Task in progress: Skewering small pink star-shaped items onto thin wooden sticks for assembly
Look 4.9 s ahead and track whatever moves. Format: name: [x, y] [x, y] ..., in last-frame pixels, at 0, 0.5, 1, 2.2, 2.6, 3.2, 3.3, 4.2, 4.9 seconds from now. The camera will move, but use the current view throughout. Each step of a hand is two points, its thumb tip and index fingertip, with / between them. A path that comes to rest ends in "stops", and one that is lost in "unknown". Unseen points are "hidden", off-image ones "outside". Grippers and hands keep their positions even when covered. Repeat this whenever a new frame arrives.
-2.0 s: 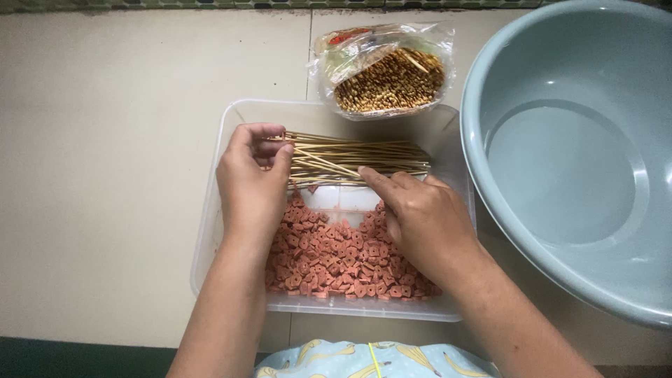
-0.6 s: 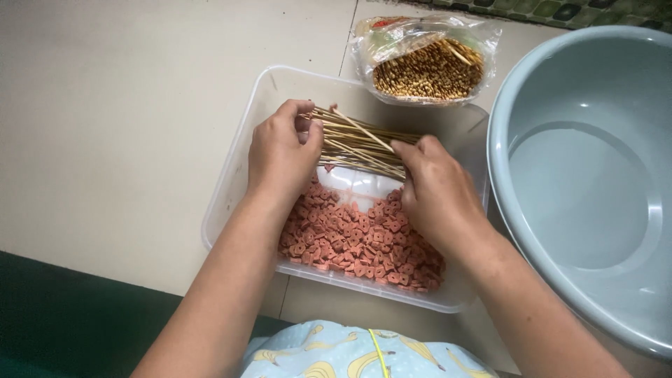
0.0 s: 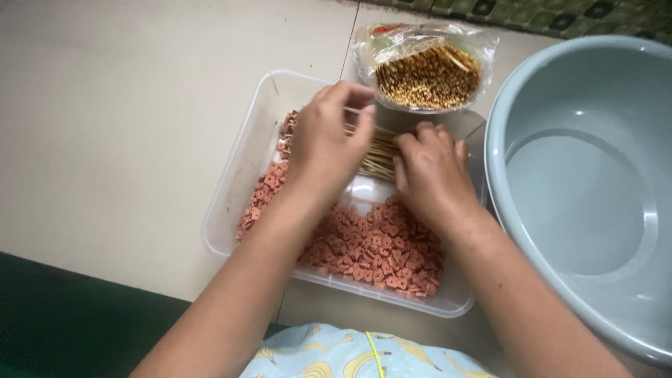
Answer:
thin wooden skewer: hidden hidden hidden hidden hidden [374, 116] [377, 113] [361, 121] [358, 128]
left hand: [372, 114]/[374, 104] [439, 83]/[416, 79] [427, 60]/[436, 60] [456, 16]/[470, 33] outside [284, 36]/[302, 16] [301, 75]/[255, 53] [388, 265]/[380, 227] [383, 262]/[381, 229]
right hand: [398, 162]/[399, 152] [402, 169]/[401, 151] [404, 167]/[396, 159] [408, 164]/[403, 176] [449, 130]/[445, 136] [396, 143]/[388, 127] [411, 138]/[400, 110] [402, 146]/[386, 127] [399, 148]/[384, 133]

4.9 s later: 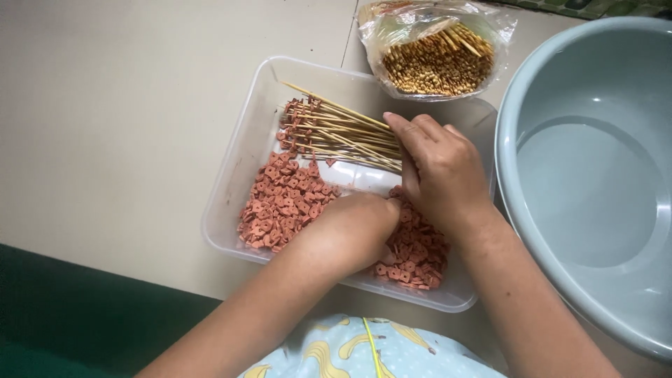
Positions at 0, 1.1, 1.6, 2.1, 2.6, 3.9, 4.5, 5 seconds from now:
thin wooden skewer: [359, 116] [370, 122] [370, 118] [367, 120] [368, 120] [378, 106] stops
left hand: [384, 253]/[383, 220] [404, 239]/[399, 217] [406, 237]/[399, 220] [395, 229]/[397, 213] [398, 239]/[401, 214] [343, 111]/[347, 103] [313, 70]/[310, 57] [310, 64]/[302, 49]
right hand: [402, 137]/[387, 121] [404, 145]/[389, 127] [408, 140]/[391, 123] [404, 144]/[388, 127] [404, 144]/[389, 127] [410, 138]/[391, 104] [414, 141]/[391, 113] [415, 143]/[391, 111]

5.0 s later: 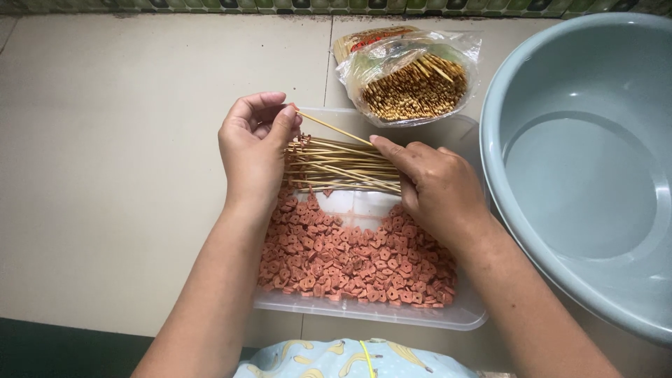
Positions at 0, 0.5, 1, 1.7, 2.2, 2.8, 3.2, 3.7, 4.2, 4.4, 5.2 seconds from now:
small pink star-shaped piece: [294, 109] [298, 111] [308, 117] hidden hidden hidden hidden hidden hidden hidden hidden
left hand: [291, 111]/[282, 98] [298, 116]/[293, 102] [310, 119]/[304, 111] [301, 121]/[302, 115] [303, 127]/[301, 115] [316, 133]/[318, 122] [355, 128]/[360, 117] [371, 87]/[376, 99] [368, 87]/[375, 95] [359, 73]/[376, 79] [409, 86]/[410, 105]
right hand: [403, 168]/[374, 142] [403, 167]/[373, 142] [405, 167]/[375, 141] [406, 167]/[393, 163] [414, 175]/[394, 174] [417, 174]/[393, 160] [402, 158]/[382, 153] [414, 164]/[388, 147] [413, 173]/[384, 152] [409, 167]/[384, 147] [426, 126]/[403, 139]

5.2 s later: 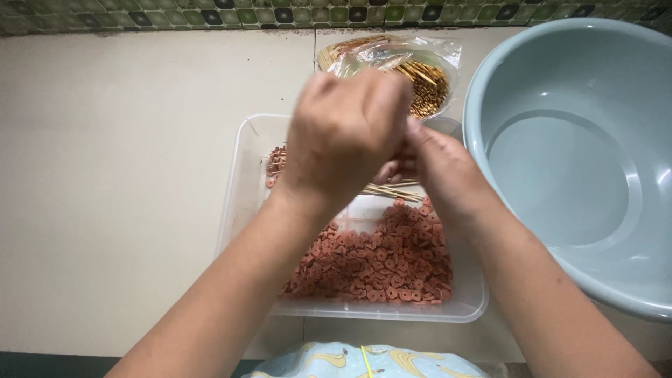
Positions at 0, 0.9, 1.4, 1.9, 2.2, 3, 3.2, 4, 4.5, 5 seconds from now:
thin wooden skewer: hidden [401, 145] [385, 178] [358, 187] [363, 184] [362, 181] [363, 182] [366, 178] stops
left hand: [393, 89]/[395, 107] [375, 257]/[373, 230] [357, 248]/[360, 239] [372, 252]/[365, 237] [371, 246]/[374, 232] [373, 244]/[374, 224] [373, 246]/[373, 223] [366, 202]/[372, 186] [366, 191]/[373, 175] [343, 147]/[330, 117]
right hand: [410, 127]/[389, 141] [413, 161]/[399, 177] [393, 200]/[389, 211] [380, 210]/[370, 209] [383, 208]/[369, 198] [380, 209]/[371, 201] [381, 209]/[371, 200] [383, 206]/[372, 194] [383, 205]/[372, 194] [390, 205]/[374, 184]

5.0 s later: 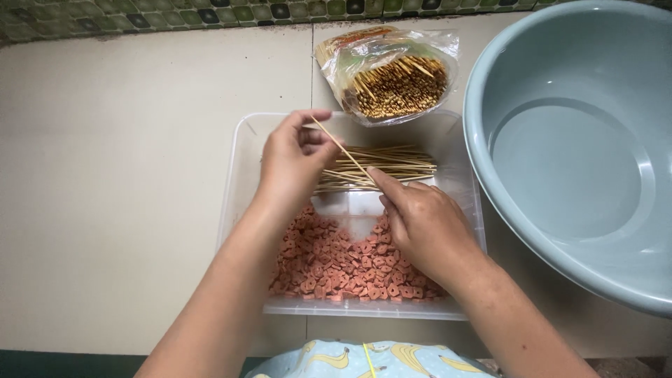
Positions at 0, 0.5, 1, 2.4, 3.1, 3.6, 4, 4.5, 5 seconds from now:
small pink star-shaped piece: hidden [318, 123] [313, 119] [304, 118] [305, 119] stops
left hand: [340, 145]/[326, 115] [317, 125]/[305, 105] [309, 116]/[298, 101] [299, 115]/[288, 101] [301, 115]/[288, 102] [299, 114]/[286, 102] [301, 116]/[288, 104] [302, 120]/[290, 105] [301, 122]/[287, 105]

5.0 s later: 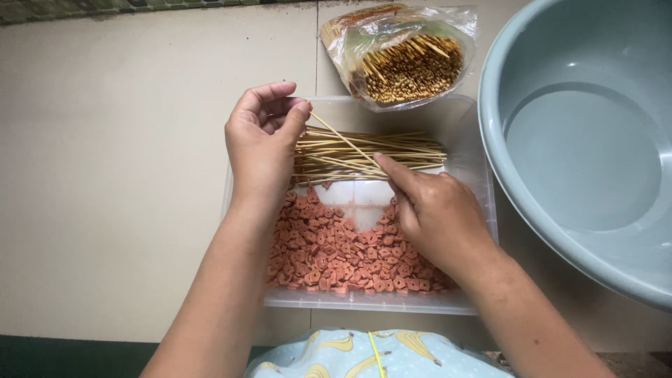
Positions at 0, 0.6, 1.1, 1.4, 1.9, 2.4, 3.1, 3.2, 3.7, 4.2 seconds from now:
thin wooden skewer: [372, 161] [374, 161] [369, 166] [366, 173] [367, 175] [364, 174] [363, 167] [367, 163] hidden hidden
left hand: [305, 106]/[291, 88] [311, 114]/[309, 93] [311, 100]/[309, 98] [303, 108]/[303, 109] [305, 111]/[306, 111] [313, 118]/[314, 120] [368, 170]/[369, 162] [356, 160]/[365, 152] [337, 157]/[339, 141] [379, 128]/[370, 122]
right hand: [401, 189]/[377, 166] [408, 186]/[380, 168] [406, 187]/[377, 171] [396, 187]/[376, 174] [394, 186]/[374, 176] [386, 186]/[371, 177] [390, 181]/[380, 166] [401, 178]/[393, 151] [404, 186]/[399, 156] [402, 187]/[393, 169]

